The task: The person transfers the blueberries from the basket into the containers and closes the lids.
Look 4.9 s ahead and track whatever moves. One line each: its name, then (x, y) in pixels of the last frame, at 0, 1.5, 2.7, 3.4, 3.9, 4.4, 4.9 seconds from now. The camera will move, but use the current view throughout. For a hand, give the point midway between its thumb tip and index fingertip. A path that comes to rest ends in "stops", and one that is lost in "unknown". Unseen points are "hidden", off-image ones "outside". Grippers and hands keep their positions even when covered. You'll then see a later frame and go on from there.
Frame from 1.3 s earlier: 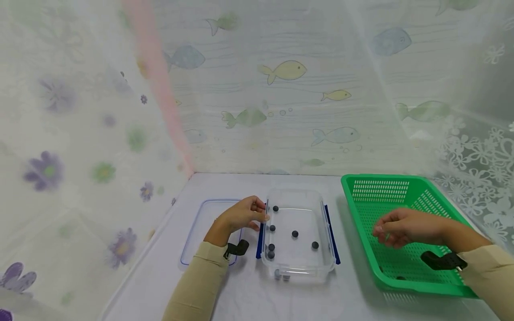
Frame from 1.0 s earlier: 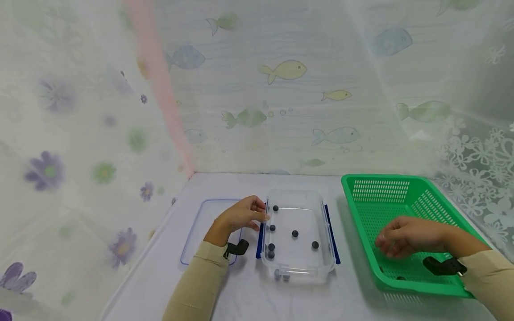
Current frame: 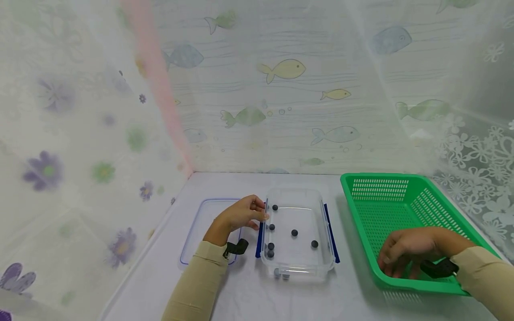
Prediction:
blueberry: hidden (380, 233) (342, 215) (278, 261) stops
right hand: (382, 265) (373, 229) (337, 212) (321, 210) (329, 211) (353, 220) (370, 236)

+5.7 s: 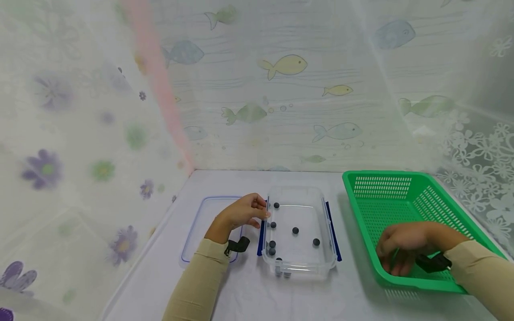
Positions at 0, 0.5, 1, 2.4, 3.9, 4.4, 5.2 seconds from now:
blueberry: hidden hidden (382, 253) (335, 211) (314, 263) stops
left hand: (266, 210) (266, 210) (266, 210) (266, 210) (266, 211) (241, 209) (198, 220)
right hand: (378, 259) (388, 259) (381, 249) (335, 211) (312, 204) (291, 210) (219, 239)

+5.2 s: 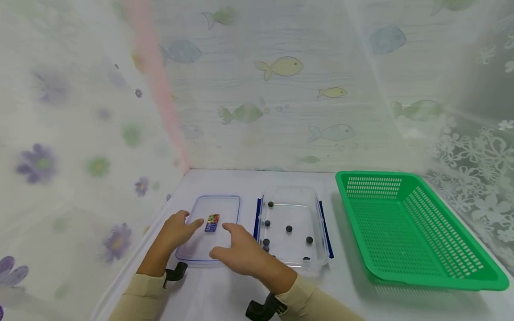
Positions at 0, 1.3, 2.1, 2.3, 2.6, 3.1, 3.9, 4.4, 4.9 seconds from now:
clear lid with blue rim and label: (210, 226) (210, 225) (215, 210) (222, 205) (236, 201) (267, 207) (291, 218) stops
left hand: (193, 217) (185, 220) (188, 213) (194, 210) (205, 206) (233, 210) (257, 218) (261, 222) (258, 223)
right hand: (214, 236) (220, 231) (226, 218) (235, 217) (253, 218) (291, 226) (315, 237) stops

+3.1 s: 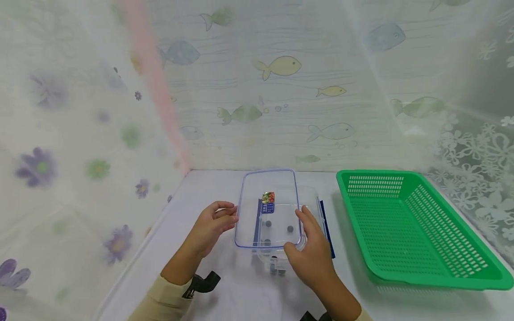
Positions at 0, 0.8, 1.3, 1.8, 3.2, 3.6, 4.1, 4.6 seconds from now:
clear lid with blue rim and label: (267, 207) (292, 218) stops
left hand: (233, 211) (258, 218) (261, 222) (259, 223) (261, 217) (261, 218) (257, 209) (244, 187)
right hand: (291, 226) (316, 237) (316, 238) (316, 236) (321, 226) (320, 227) (320, 222) (338, 187)

